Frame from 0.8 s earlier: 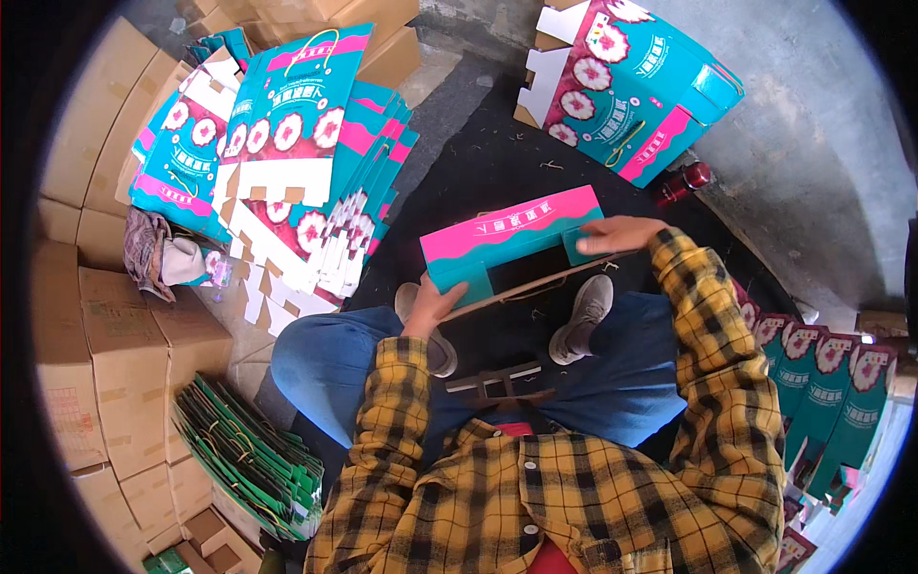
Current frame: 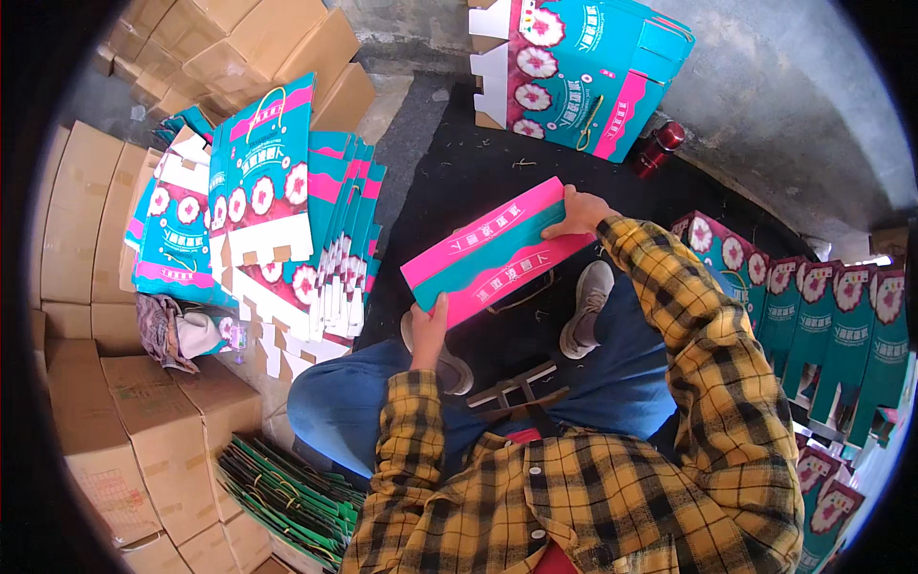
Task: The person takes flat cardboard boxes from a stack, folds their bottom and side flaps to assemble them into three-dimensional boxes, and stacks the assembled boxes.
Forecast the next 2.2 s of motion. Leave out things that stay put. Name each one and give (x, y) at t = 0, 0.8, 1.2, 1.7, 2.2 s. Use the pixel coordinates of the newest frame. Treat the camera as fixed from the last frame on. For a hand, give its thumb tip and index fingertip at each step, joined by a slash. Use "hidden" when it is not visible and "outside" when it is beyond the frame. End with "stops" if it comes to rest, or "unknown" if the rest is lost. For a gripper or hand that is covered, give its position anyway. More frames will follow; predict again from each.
teal and pink cardboard box: (496, 254) (492, 254) (579, 157) (751, 279) (730, 289)
left hand: (444, 292)/(428, 296) (445, 289)/(442, 291) (492, 199)/(483, 187) (703, 314)/(698, 263) (710, 326)/(691, 293)
right hand: (546, 233)/(571, 189) (552, 223)/(555, 202) (666, 146)/(669, 127) (801, 337)/(795, 321) (763, 355)/(755, 353)

